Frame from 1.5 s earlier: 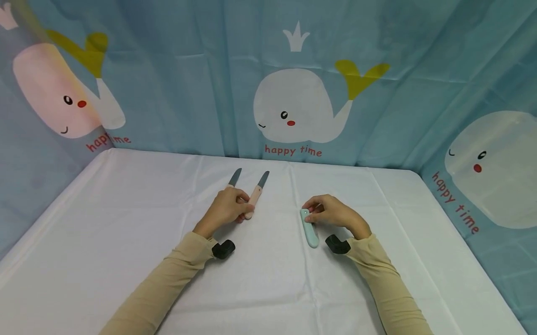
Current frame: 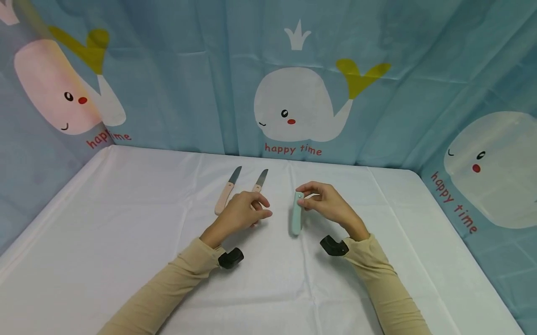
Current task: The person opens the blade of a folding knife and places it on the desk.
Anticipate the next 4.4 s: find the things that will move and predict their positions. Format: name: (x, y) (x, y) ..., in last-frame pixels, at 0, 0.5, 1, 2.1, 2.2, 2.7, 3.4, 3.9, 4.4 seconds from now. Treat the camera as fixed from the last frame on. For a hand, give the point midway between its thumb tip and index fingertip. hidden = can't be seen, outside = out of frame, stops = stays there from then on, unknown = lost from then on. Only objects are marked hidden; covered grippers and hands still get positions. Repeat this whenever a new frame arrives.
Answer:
mint green folding knife: (297, 213) (288, 212) (286, 206) (281, 197) stops
left hand: (265, 212) (273, 219) (276, 218) (272, 209) (271, 209) stops
right hand: (293, 197) (286, 195) (285, 191) (284, 189) (283, 192) (278, 206) (280, 205) (281, 205) (276, 212)

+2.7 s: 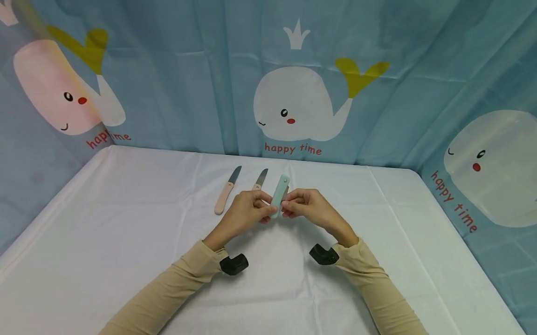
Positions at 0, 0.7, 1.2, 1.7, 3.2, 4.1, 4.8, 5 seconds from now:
mint green folding knife: (280, 195) (280, 195) (279, 196) (278, 195) (275, 186) (279, 197) (284, 212) (283, 214)
left hand: (270, 207) (270, 207) (269, 206) (268, 205) (263, 203) (262, 216) (262, 232) (262, 234)
right hand: (278, 205) (279, 205) (280, 204) (276, 212) (290, 194) (300, 186) stops

